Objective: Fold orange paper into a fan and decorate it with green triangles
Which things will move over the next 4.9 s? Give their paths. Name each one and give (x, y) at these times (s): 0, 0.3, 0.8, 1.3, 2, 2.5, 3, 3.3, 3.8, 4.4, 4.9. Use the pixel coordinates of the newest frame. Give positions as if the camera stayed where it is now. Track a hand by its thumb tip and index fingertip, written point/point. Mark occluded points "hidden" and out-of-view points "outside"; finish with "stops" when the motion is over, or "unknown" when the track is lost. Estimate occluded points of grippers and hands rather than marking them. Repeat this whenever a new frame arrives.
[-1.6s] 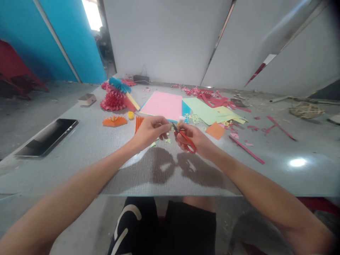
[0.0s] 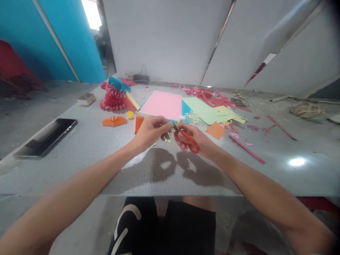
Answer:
left hand: (172, 126)/(170, 131) (172, 126)/(170, 131) (171, 126)/(170, 131) (174, 127)/(171, 132) (174, 130)/(171, 136) (175, 130)/(172, 138) (174, 132)/(172, 140) (173, 131)/(170, 139) (174, 128)/(171, 134) (173, 131)/(170, 138) (172, 132)/(169, 139)

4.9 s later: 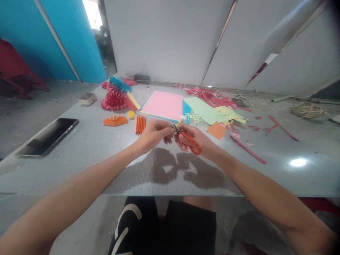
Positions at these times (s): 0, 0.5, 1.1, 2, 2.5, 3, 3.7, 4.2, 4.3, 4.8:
red-handled scissors: (186, 140) (186, 139) (187, 138) (206, 126) (203, 128) (203, 129) (202, 131) (218, 127) stops
small light green paper cutout: (175, 131) (175, 132) (176, 132) (184, 165) stops
accordion-folded orange paper strip: (141, 125) (141, 125) (141, 125) (141, 125) (141, 125) (141, 125) (141, 126) (182, 115) (189, 123) (187, 123)
left hand: (173, 132)/(170, 139) (174, 133)/(170, 138) (175, 133)/(170, 139) (178, 154)/(176, 159) (131, 100)/(130, 105) (118, 107)/(117, 109) (139, 123)/(140, 116) (165, 123)/(186, 104) (171, 128)/(197, 116) (173, 129)/(193, 117)
right hand: (177, 136)/(179, 135) (176, 138)/(181, 135) (178, 140)/(184, 134) (205, 123)/(208, 124) (201, 126)/(205, 128) (202, 129)/(207, 133) (200, 121)/(203, 117) (178, 132)/(181, 127) (175, 135)/(179, 132) (180, 132)/(181, 130)

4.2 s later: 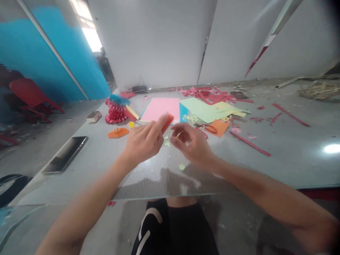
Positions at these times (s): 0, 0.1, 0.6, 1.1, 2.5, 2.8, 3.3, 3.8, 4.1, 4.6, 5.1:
accordion-folded orange paper strip: (167, 123) (175, 130) (174, 130) (173, 132) (171, 155) (159, 131) (156, 126) (171, 155) (169, 155) (164, 158) (165, 157)
yellow glue stick: hidden hidden hidden hidden (176, 130) (187, 113) (182, 127) (187, 120) (182, 132) (177, 145) (179, 145)
left hand: (157, 131)/(169, 114) (162, 135)/(179, 123) (164, 135)/(177, 124) (169, 138)/(174, 122) (174, 153)/(178, 154) (159, 130)/(159, 122) (154, 125)/(155, 120) (171, 150)/(173, 152) (170, 152)/(170, 153) (165, 153)/(164, 154) (162, 153)/(162, 155)
right hand: (169, 138)/(172, 132) (166, 141)/(171, 137) (170, 137)/(172, 135) (169, 139)/(170, 135) (175, 134)/(176, 131) (183, 115)/(185, 118) (179, 129)/(181, 130) (185, 112)/(191, 118) (170, 134)/(178, 135) (170, 150)/(172, 150) (177, 149)/(179, 149)

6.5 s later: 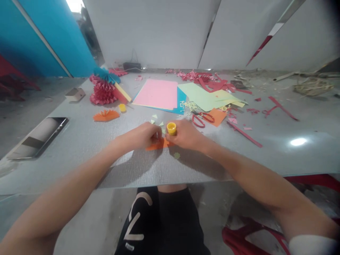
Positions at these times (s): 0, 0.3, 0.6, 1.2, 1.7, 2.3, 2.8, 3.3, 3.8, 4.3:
small light green paper cutout: (177, 155) (177, 155) (177, 155) (177, 155) (177, 155) (177, 155) (177, 155) (177, 155) (174, 147) (172, 139)
yellow glue stick: (172, 130) (175, 127) (171, 133) (170, 133) (172, 129) (184, 108) (177, 116) stops
right hand: (168, 135)/(173, 135) (168, 133)/(172, 133) (170, 138)/(173, 138) (168, 138)/(171, 138) (168, 135)/(171, 136) (182, 107)/(188, 100) (173, 118)/(179, 102) (182, 148)/(180, 146) (175, 148)/(176, 151) (174, 137)/(173, 139)

